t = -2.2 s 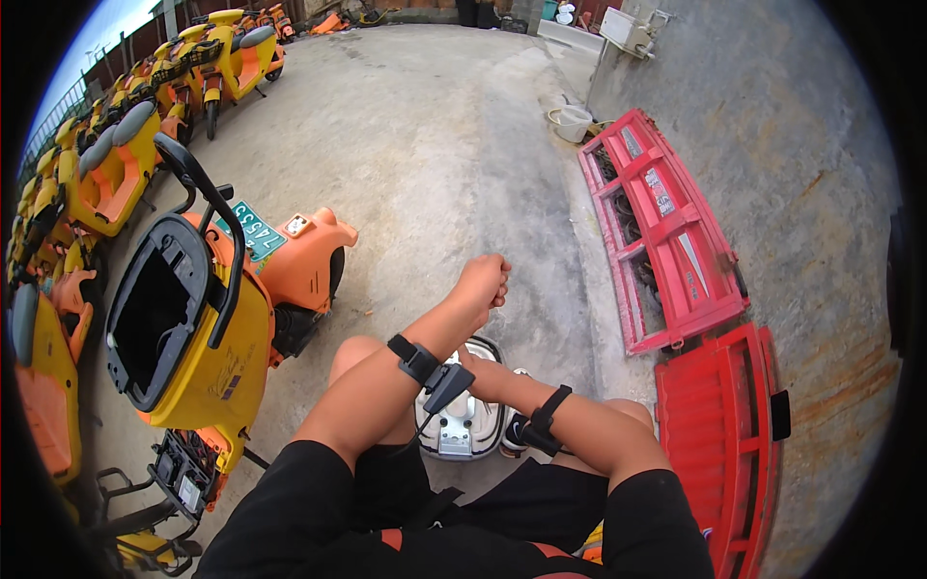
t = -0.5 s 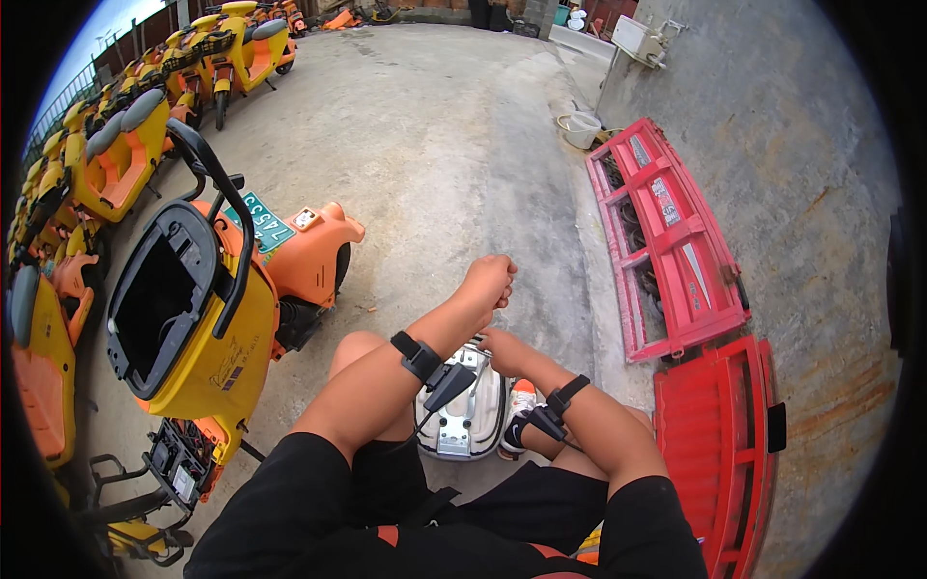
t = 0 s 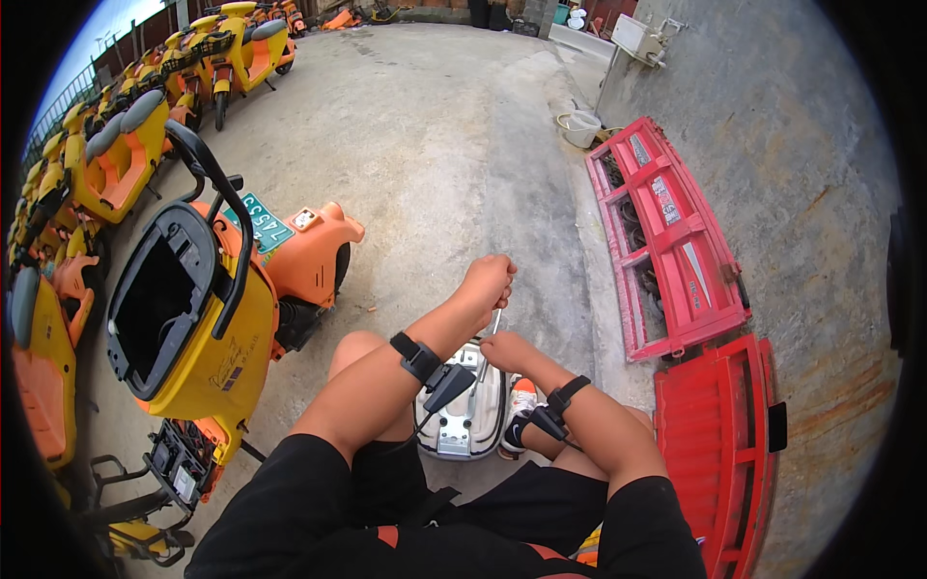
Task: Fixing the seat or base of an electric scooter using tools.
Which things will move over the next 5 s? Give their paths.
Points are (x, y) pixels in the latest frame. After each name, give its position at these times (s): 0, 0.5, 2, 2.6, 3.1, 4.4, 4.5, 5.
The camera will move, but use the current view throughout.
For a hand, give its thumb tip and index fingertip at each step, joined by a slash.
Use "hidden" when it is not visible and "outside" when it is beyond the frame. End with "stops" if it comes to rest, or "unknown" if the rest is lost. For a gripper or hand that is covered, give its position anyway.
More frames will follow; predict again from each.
metal T-handle socket wrench: (494, 330) (494, 334) (490, 328) (499, 333) (488, 327) (460, 338) (474, 342) (489, 338)
right hand: (484, 351)/(480, 350) (494, 359)/(477, 358) (486, 351)/(487, 320) (494, 354)/(490, 355) (483, 346)/(478, 331) (483, 359)/(465, 332) (487, 357)/(473, 339) (488, 355)/(487, 355)

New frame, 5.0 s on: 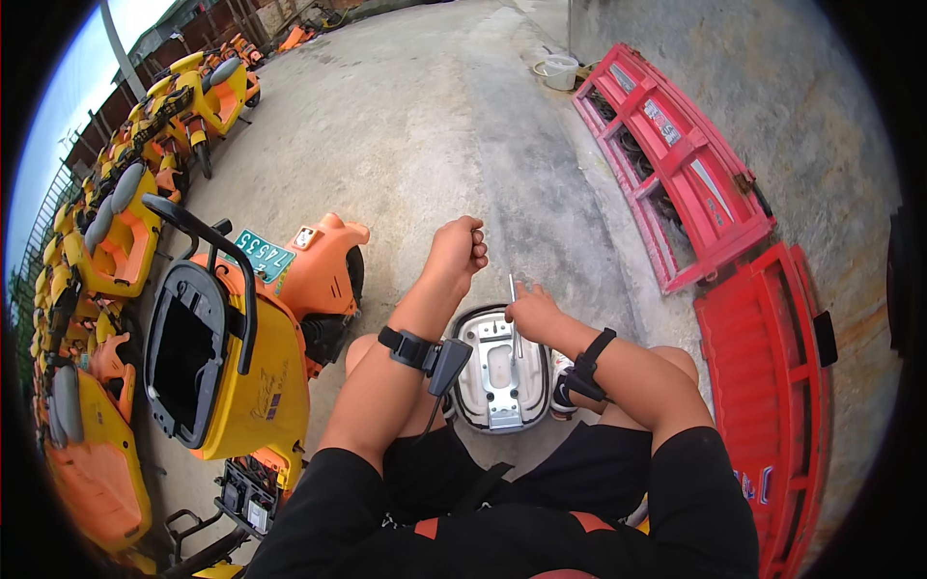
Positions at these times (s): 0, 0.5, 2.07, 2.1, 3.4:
metal T-handle socket wrench: (513, 304) (503, 311) (516, 336) (514, 330) (505, 307)
right hand: (516, 321)/(515, 321) (517, 319)/(505, 318) (517, 322)/(515, 322) (518, 321)/(517, 320) (500, 326)/(495, 301)

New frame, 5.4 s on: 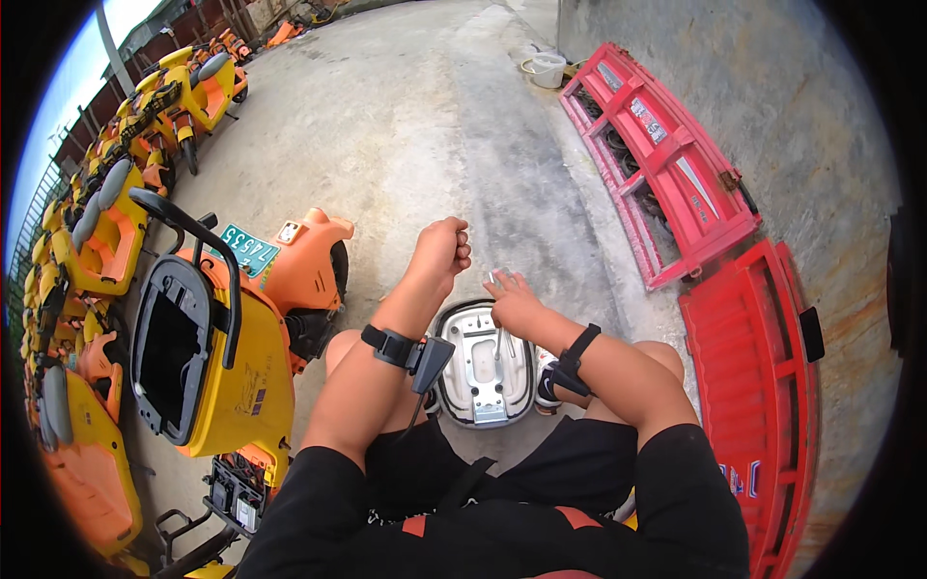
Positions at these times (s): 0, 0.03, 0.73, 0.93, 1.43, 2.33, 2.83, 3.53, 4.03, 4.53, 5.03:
metal T-handle socket wrench: (501, 327) (500, 326) (487, 320) (496, 296) (488, 300) (510, 338) (522, 329) (571, 264) (563, 293) stops
left hand: (462, 224)/(464, 226) (461, 224)/(464, 226) (464, 226)/(468, 229) (465, 226)/(469, 229) (463, 227)/(468, 229) (458, 256)/(468, 251) (440, 335)/(441, 345) (491, 362)/(478, 356) (491, 362)/(485, 355) stops
right hand: (505, 312)/(493, 310) (505, 307)/(494, 303) (503, 322)/(491, 317) (510, 307)/(499, 305) (504, 315)/(493, 302) (530, 332)/(529, 333) (546, 306)/(541, 309) (587, 270)/(577, 272) (579, 275)/(568, 274) (582, 277)/(575, 279) (575, 276)/(566, 276)

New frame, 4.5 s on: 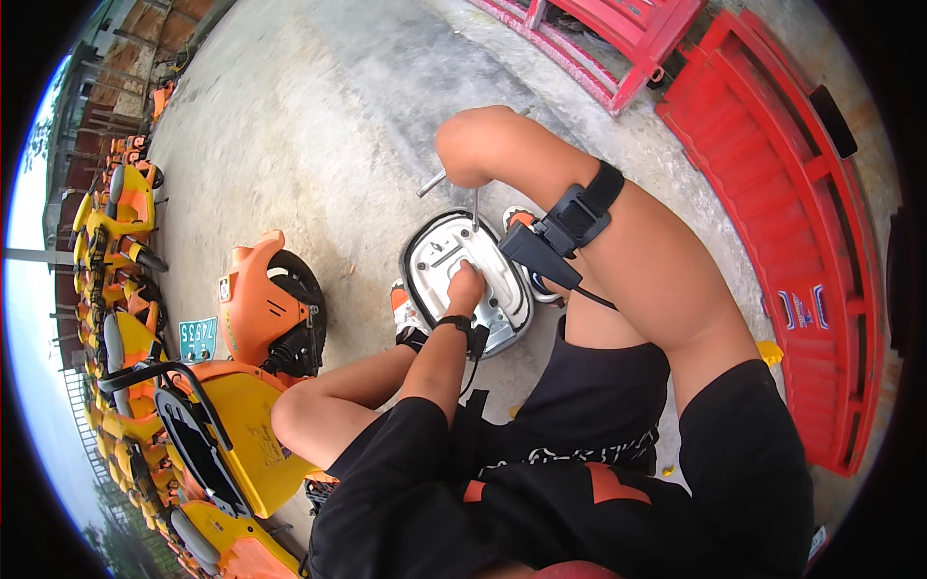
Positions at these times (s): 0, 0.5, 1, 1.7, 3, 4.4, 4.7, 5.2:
metal T-handle socket wrench: (477, 195) (478, 192) (478, 191) (473, 196) (472, 188) (374, 205) (398, 256) (433, 293)
small dark bolts: hidden hidden hidden hidden hidden (92, 327) (209, 314) hidden
left hand: (483, 269)/(470, 268) (481, 267)/(468, 262) (478, 264)/(466, 266) (464, 260)/(465, 274) (474, 259)/(469, 251) (82, 311)/(93, 315) (201, 294)/(214, 305) (282, 254)/(293, 256)
right hand: (478, 163)/(477, 168) (471, 167)/(465, 171) (464, 167)/(459, 168) (452, 166)/(450, 164) (448, 159)/(447, 159) (421, 223)/(425, 219) (444, 259)/(445, 257) (456, 296)/(453, 294)

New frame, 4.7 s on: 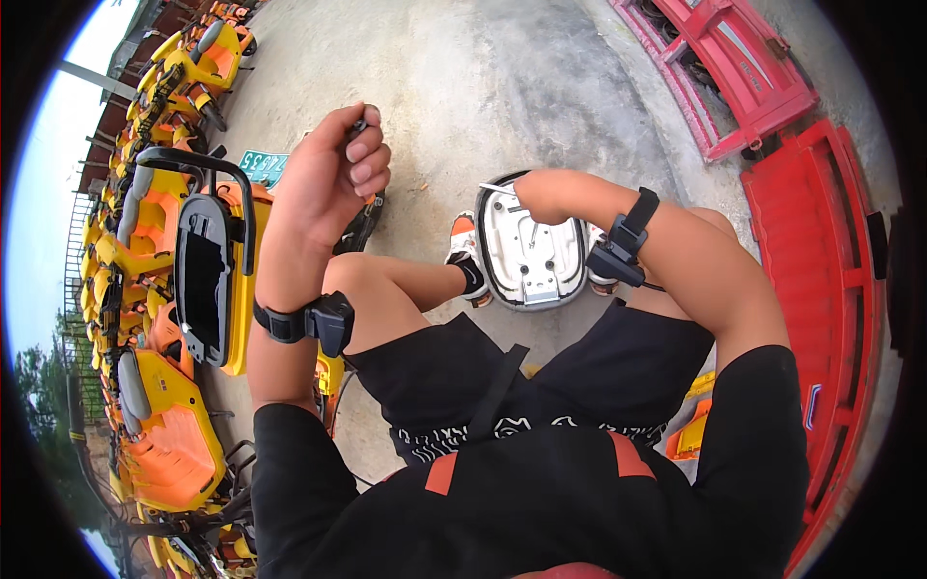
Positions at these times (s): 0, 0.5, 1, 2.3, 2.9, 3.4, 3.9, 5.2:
metal T-handle socket wrench: (507, 191) (519, 239) (520, 280) (503, 289) (507, 286) (503, 329) (513, 285) (505, 274)
left hand: (358, 109)/(370, 122) (434, 127)/(444, 133) (473, 171)/(482, 177) (476, 179)/(484, 184) (489, 181)/(500, 189) (486, 171)/(495, 177) stops
right hand: (547, 211)/(546, 211) (539, 249)/(537, 247) (541, 287)/(537, 286) (518, 299)/(524, 288) (511, 302)/(532, 291) (517, 325)/(519, 310) (533, 276)/(537, 273) (528, 278)/(493, 266)

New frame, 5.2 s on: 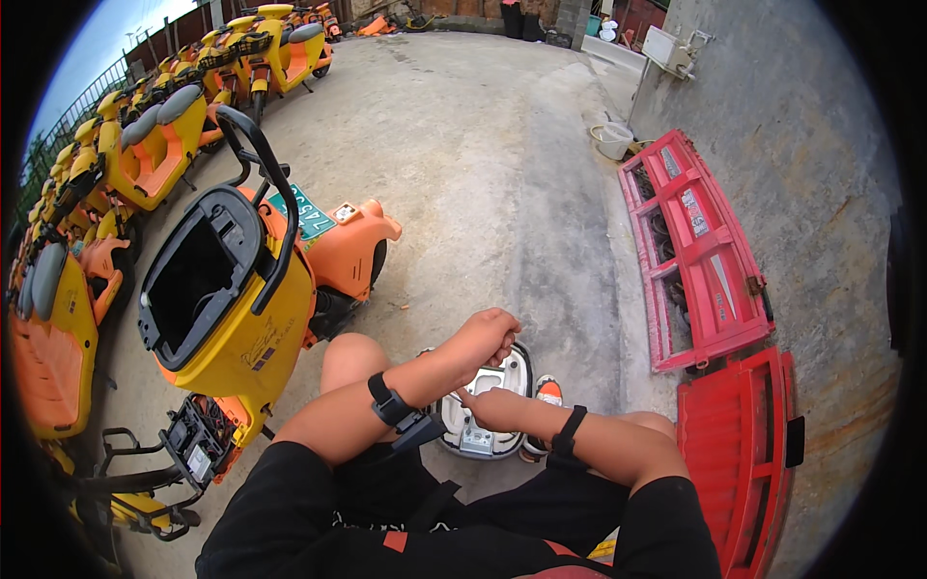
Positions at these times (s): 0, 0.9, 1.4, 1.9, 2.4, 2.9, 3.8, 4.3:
metal T-handle socket wrench: (466, 404) (478, 402) (473, 414) (471, 405) (490, 417) (485, 406) (473, 413) (485, 389)
right hand: (486, 415)/(458, 393) (492, 414)/(461, 402) (493, 405)/(477, 414) (477, 403)/(460, 396) (491, 403)/(473, 404) (478, 399)/(466, 393) (473, 398)/(470, 389) (482, 400)/(485, 358)

